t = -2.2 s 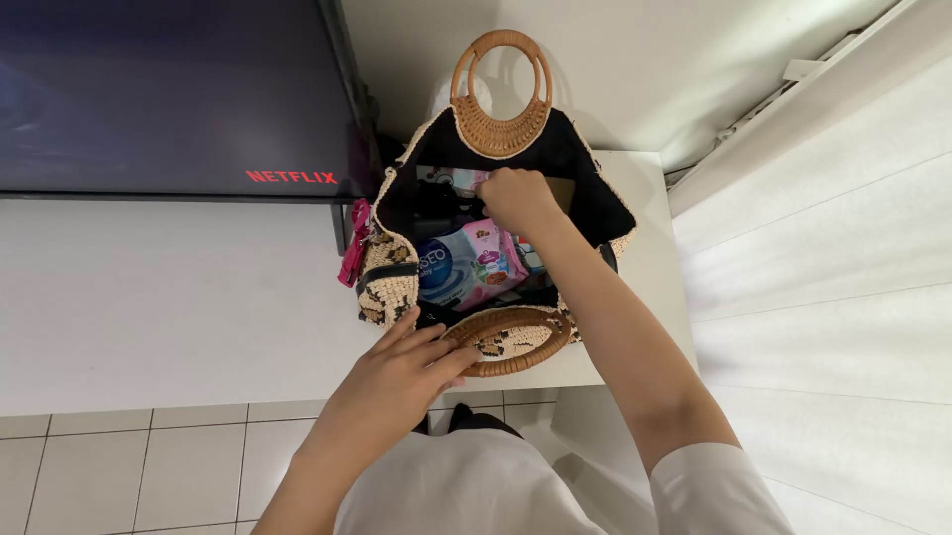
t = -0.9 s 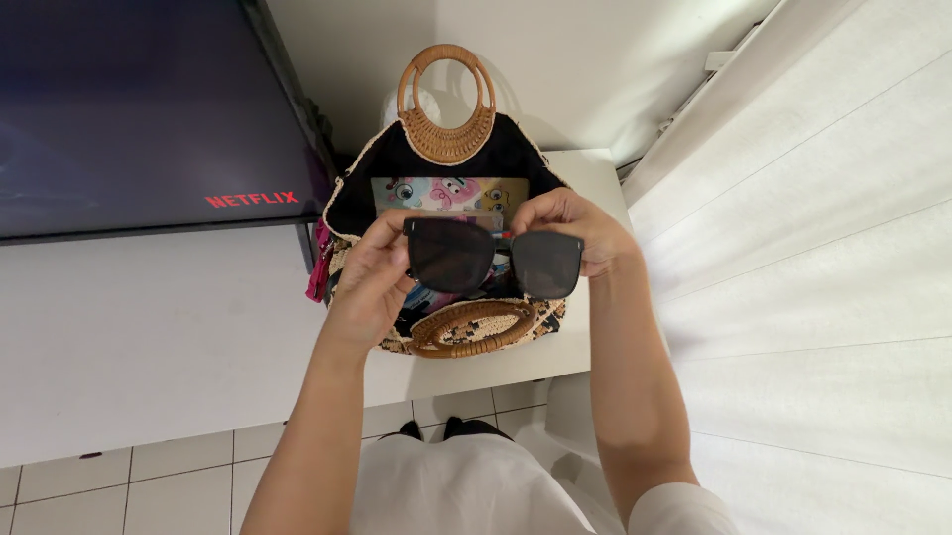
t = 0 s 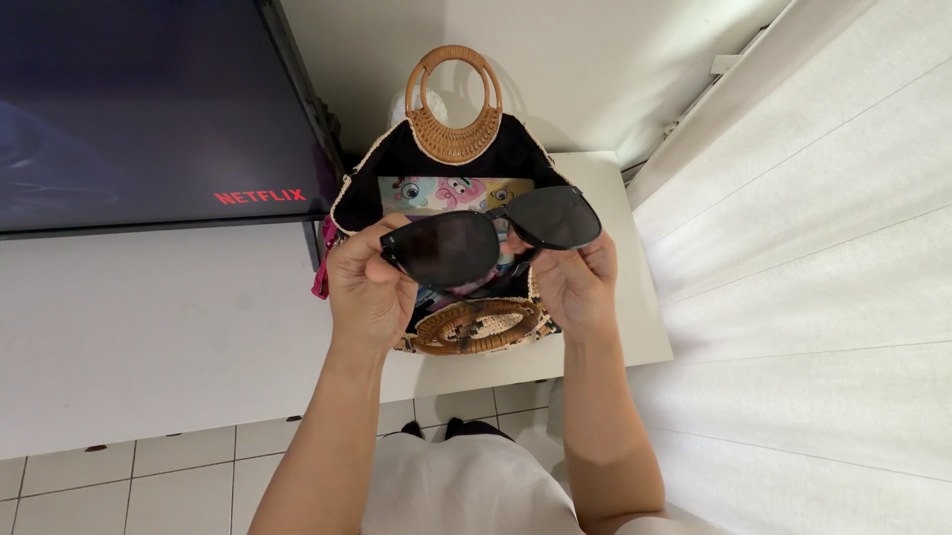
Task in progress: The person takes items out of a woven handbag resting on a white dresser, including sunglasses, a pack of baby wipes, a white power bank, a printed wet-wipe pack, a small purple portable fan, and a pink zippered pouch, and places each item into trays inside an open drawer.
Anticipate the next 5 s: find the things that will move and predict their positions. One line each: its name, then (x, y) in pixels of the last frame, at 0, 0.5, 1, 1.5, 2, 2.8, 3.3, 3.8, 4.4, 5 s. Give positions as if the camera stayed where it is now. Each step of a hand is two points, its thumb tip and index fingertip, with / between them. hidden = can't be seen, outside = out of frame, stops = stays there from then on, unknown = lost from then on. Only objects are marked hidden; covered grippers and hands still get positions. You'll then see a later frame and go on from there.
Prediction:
black sunglasses: (494, 235) (486, 243) (498, 253) (451, 271) (322, 337) outside outside outside outside outside
left hand: (376, 273)/(412, 248) (371, 247)/(378, 216) (393, 256)/(393, 244) (369, 260)/(352, 241) (211, 382)/(176, 379) outside outside outside outside outside
right hand: (557, 241)/(538, 221) (565, 248)/(564, 221) (551, 243)/(563, 220) (537, 272)/(527, 239) (370, 286)/(318, 289) outside outside outside outside outside

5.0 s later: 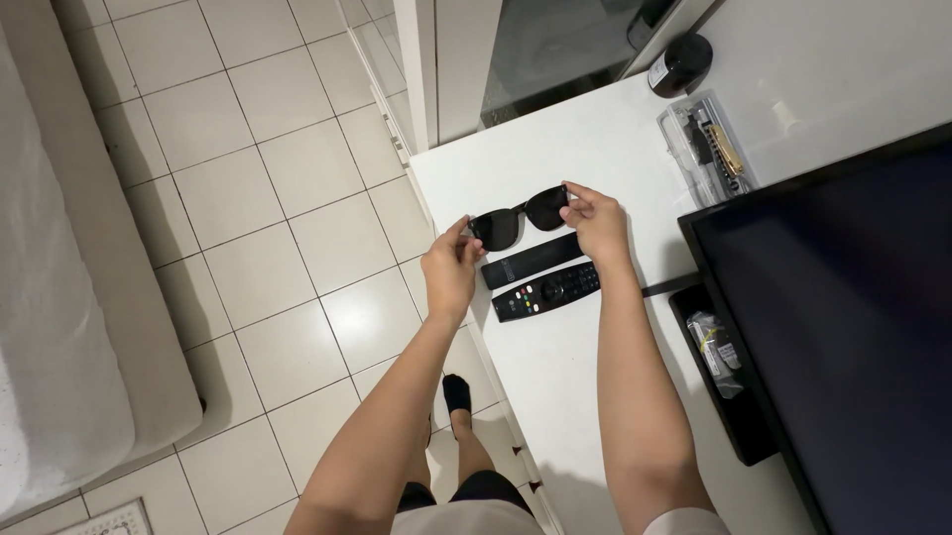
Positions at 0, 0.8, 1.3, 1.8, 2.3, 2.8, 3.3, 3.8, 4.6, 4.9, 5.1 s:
black sunglasses: (521, 217) (556, 223) (556, 223) (556, 223) (556, 223) (556, 223) hidden hidden hidden hidden hidden
left hand: (475, 241)/(467, 216) (482, 246)/(471, 224) (486, 346)/(465, 284) outside outside outside outside unknown
right hand: (563, 213)/(566, 184) (582, 208)/(595, 181) (567, 323)/(604, 262) outside outside outside outside unknown

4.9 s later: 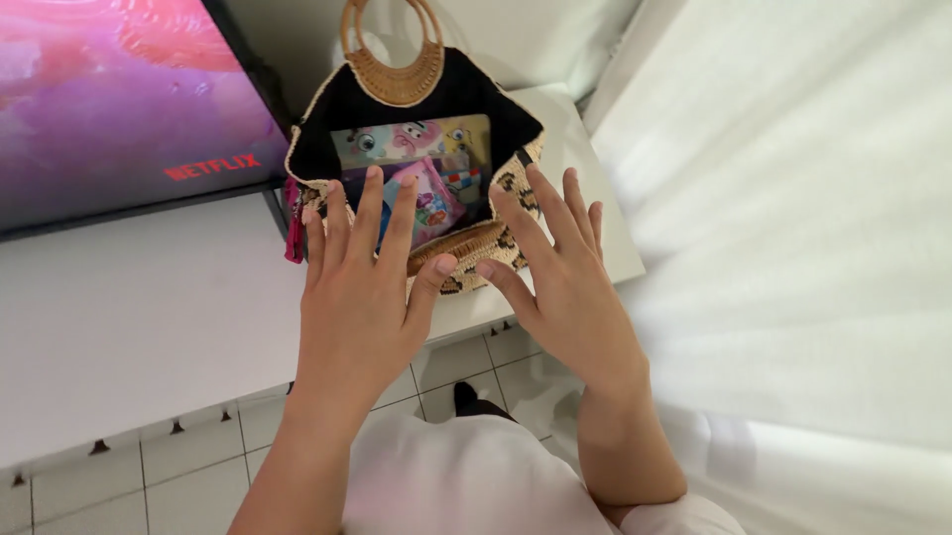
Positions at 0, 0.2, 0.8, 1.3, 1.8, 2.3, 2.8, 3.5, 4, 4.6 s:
pink and blue Paseo baby wipes pack: (418, 205) (418, 205) (418, 205) (413, 200) (411, 165) (430, 117) (429, 148) (409, 203) (299, 342) outside
left hand: (447, 259)/(404, 184) (444, 241)/(395, 175) (388, 166)/(375, 117) (370, 202)/(370, 201) (385, 177)/(362, 163) (304, 94)/(353, 97) (311, 133)/(351, 142) (283, 201)/(324, 202) (145, 367)/(199, 357) outside
right hand: (480, 265)/(495, 191) (465, 241)/(468, 169) (434, 143)/(434, 106) (427, 197)/(439, 153) (434, 147)/(437, 127) (514, 79)/(501, 79) (548, 107)/(526, 127) (520, 153)/(495, 171) (419, 289)/(397, 300) (354, 510)/(339, 514)

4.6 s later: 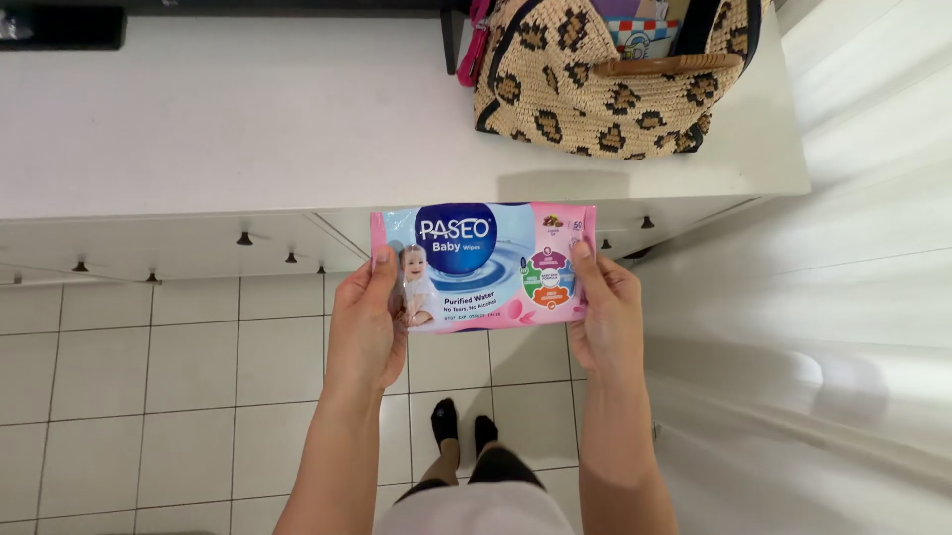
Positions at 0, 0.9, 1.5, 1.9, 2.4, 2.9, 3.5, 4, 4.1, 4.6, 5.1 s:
pink and blue Paseo baby wipes pack: (483, 266) (474, 316) (481, 311) (459, 311) (443, 313) (430, 313) (436, 308) (444, 305) (450, 304) (447, 287) (442, 287)
white dresser drawer with black knobs: hidden (519, 263) (519, 263) (519, 263) (504, 263) (510, 269) (523, 305) (520, 315) stops
left hand: (385, 250)/(417, 256) (467, 334)/(456, 321) (472, 323)/(468, 313) (451, 325)/(448, 316) (436, 328)/(431, 319) (425, 327)/(422, 320) (429, 322)/(424, 313) (439, 318)/(435, 309) (445, 316)/(439, 306) (419, 289)/(405, 270) (431, 283)/(413, 265)
right hand: (586, 246)/(562, 255) (503, 315)/(508, 305) (504, 307)/(506, 297) (500, 291)/(490, 283) (449, 287)/(448, 279) (441, 296)/(440, 287) (450, 333)/(446, 326) (517, 304)/(511, 306) (516, 293)/(518, 276) (469, 281)/(469, 274) (465, 279)/(475, 257)

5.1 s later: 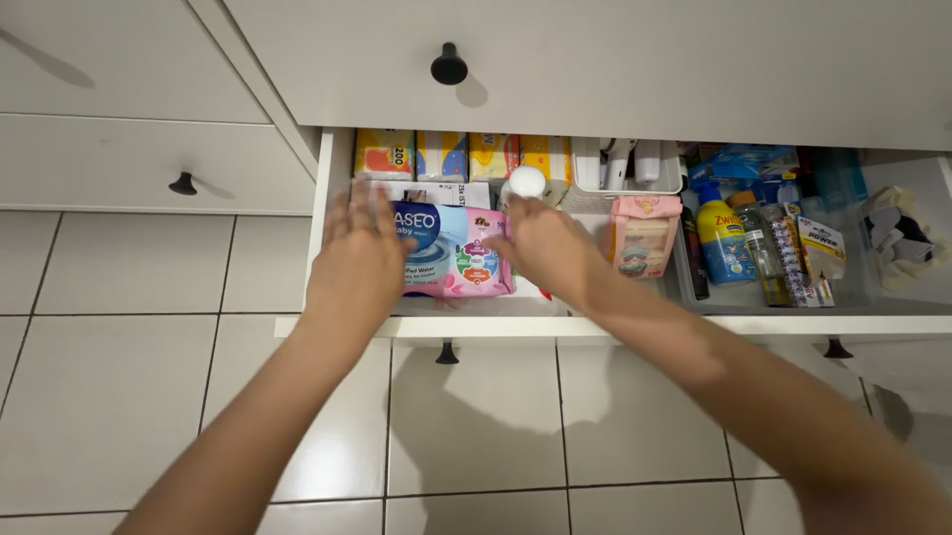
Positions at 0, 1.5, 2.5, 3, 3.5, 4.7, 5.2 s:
pink and blue Paseo baby wipes pack: (434, 250) (403, 255) (403, 255) hidden hidden hidden hidden
white dresser drawer with black knobs: (631, 327) (631, 327) (616, 276) (605, 260) (602, 268) outside outside
left hand: (412, 239)/(375, 184) (485, 408)/(457, 326) (492, 313)/(468, 255) (493, 299)/(466, 240) (497, 299)/(479, 240) unknown
right hand: (488, 249)/(517, 210) (498, 398)/(544, 321) (510, 313)/(549, 256) (511, 299)/(543, 242) (510, 304)/(541, 244) unknown

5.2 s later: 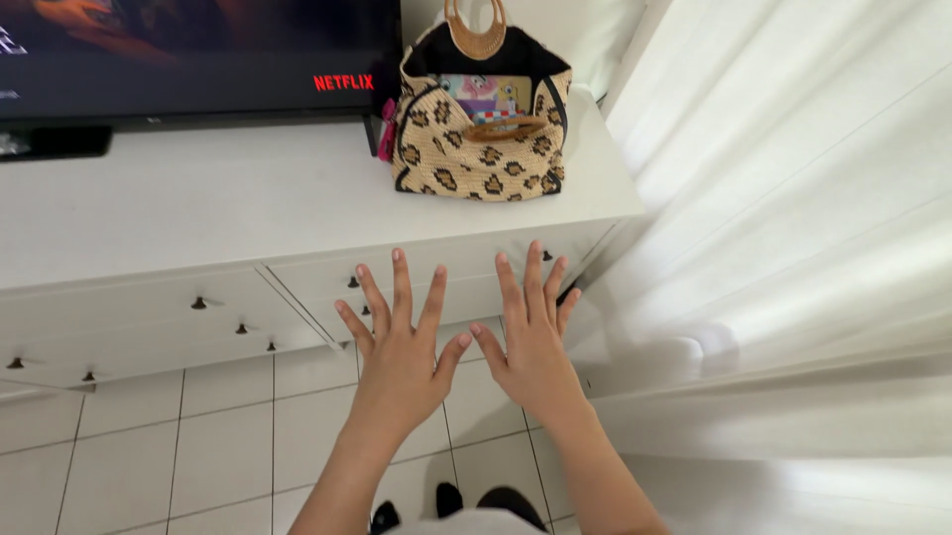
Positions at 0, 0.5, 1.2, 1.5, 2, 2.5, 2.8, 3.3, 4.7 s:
leopard-print woven handbag: (482, 119) (482, 119) (482, 119) (501, 129) (503, 139) (509, 145) (511, 146) (505, 144) (504, 153)
left hand: (469, 333)/(442, 269) (507, 230)/(480, 165) (536, 76)/(524, 43) (560, 111)/(546, 84) (568, 120)/(561, 107) (580, 118)/(573, 118) (581, 114)/(574, 121) (538, 88)/(485, 98) (626, 99)/(600, 114)
right hand: (474, 325)/(501, 257) (521, 242)/(544, 180) (564, 62)/(573, 33) (551, 54)/(547, 35) (572, 100)/(595, 106) (591, 113)/(607, 119) (591, 117)/(606, 122) (583, 114)/(602, 118) (566, 137)/(566, 137)

